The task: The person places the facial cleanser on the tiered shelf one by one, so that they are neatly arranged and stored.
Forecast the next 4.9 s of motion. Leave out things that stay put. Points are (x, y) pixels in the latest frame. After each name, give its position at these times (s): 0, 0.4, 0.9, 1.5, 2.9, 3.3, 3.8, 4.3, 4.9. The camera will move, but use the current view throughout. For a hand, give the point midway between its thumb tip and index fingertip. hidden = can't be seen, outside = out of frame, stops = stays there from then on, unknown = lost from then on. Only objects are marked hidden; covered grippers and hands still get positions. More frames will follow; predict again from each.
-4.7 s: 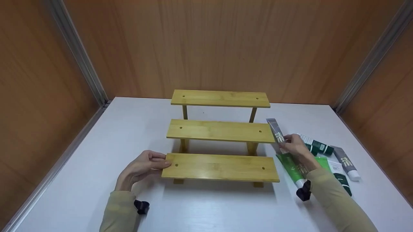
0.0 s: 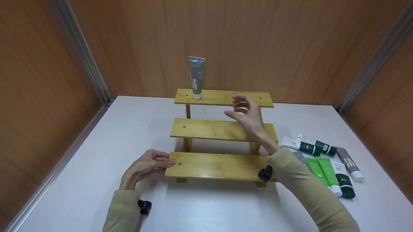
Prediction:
bright green cleanser tube with white cap: hidden (295, 170) (295, 170) (295, 170) (288, 168) (287, 167) (287, 167) (287, 163) (293, 156)
right hand: (226, 105) (268, 129) (291, 159) (295, 172) (286, 169) (285, 169) (286, 168) (287, 164) (290, 159)

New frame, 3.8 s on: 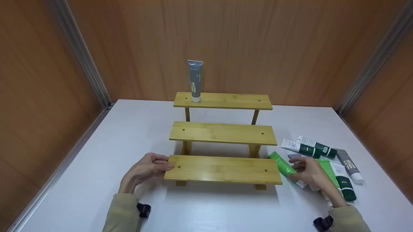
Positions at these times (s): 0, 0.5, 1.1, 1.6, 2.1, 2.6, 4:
bright green cleanser tube with white cap: (286, 169) (286, 165) (292, 158) (294, 150) (294, 141) (286, 129) (255, 95)
right hand: (286, 170) (287, 166) (290, 161) (290, 153) (288, 143) (280, 130) (248, 99)

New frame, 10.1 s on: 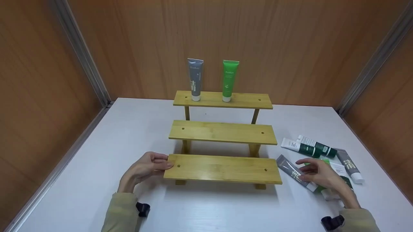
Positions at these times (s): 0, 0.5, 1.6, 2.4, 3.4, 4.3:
gray cleanser tube with white cap: (296, 173) (295, 173) (298, 162) (300, 146) (289, 113) (269, 93)
right hand: (294, 171) (293, 171) (297, 164) (298, 147) (285, 113) (263, 95)

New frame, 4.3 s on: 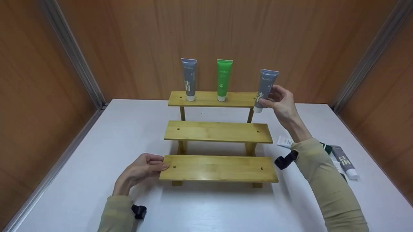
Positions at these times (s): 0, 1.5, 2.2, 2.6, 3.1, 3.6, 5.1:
gray cleanser tube with white cap: (264, 92) (253, 81) stops
bright green cleanser tube with white cap: (313, 178) (313, 178) (313, 178) (313, 178) (313, 178) (313, 178) (304, 174)
right hand: (258, 94) (248, 85) (249, 84) (261, 93) (286, 135) (306, 162) (297, 172)

